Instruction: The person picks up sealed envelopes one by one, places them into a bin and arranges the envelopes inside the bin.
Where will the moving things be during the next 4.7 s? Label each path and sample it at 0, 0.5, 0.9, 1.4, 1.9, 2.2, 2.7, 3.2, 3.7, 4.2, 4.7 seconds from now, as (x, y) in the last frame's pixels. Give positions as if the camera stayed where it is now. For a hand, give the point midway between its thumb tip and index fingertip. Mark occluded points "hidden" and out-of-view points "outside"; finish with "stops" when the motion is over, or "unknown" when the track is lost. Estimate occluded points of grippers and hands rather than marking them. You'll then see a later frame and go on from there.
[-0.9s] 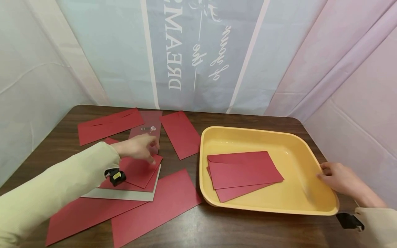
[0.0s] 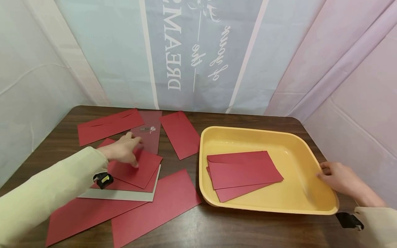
left hand: (143, 155) (124, 150) (116, 147) (110, 148) (108, 147) (108, 147) (109, 148) stops

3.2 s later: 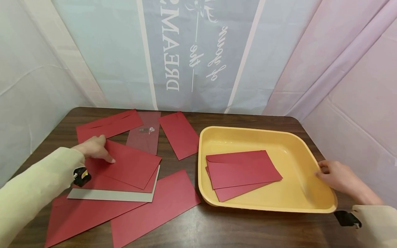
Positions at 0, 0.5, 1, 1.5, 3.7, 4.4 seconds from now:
red envelope: (124, 163) (124, 163) (124, 164) (125, 164) (129, 152) (138, 147)
left hand: (109, 151) (109, 152) (109, 152) (108, 152) (106, 128) (113, 125)

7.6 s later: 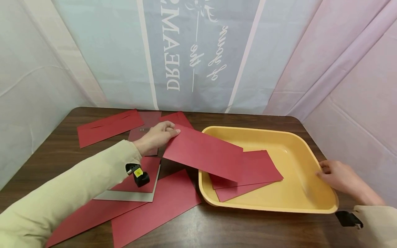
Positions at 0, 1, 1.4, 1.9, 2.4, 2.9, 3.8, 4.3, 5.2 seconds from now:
red envelope: (205, 153) (222, 154) (235, 160) (241, 164) (245, 167) (247, 169) (250, 172) stops
left hand: (179, 130) (198, 137) (211, 141) (220, 146) (223, 150) (220, 156) (221, 158) (224, 154) (217, 152)

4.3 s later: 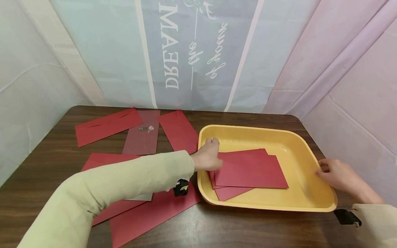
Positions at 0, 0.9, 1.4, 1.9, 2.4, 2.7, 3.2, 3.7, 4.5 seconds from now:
left hand: (223, 153) (216, 150) (201, 151) (184, 151) (168, 151) (161, 153) (145, 158) (123, 158) (103, 163)

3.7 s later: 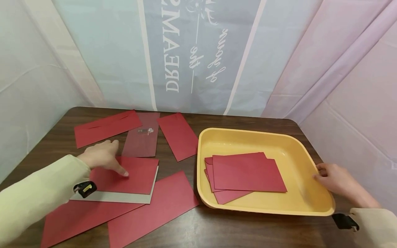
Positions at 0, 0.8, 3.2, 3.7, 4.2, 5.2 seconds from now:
red envelope: (116, 176) (116, 176) (115, 175) (116, 170) (121, 167) (131, 161)
left hand: (123, 160) (103, 164) (96, 168) (95, 164) unknown

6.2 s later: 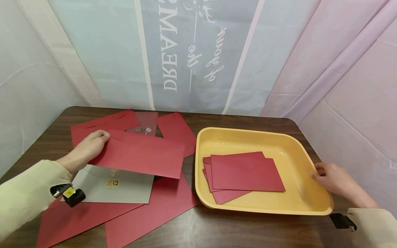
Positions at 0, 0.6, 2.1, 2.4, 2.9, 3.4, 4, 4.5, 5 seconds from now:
red envelope: (139, 154) (156, 153) (204, 158) (214, 157) (229, 159) (238, 166) (238, 169) (241, 173) (241, 174)
left hand: (109, 134) (125, 136) (175, 146) (187, 144) (204, 145) (216, 149) (214, 153) (215, 157) (216, 156)

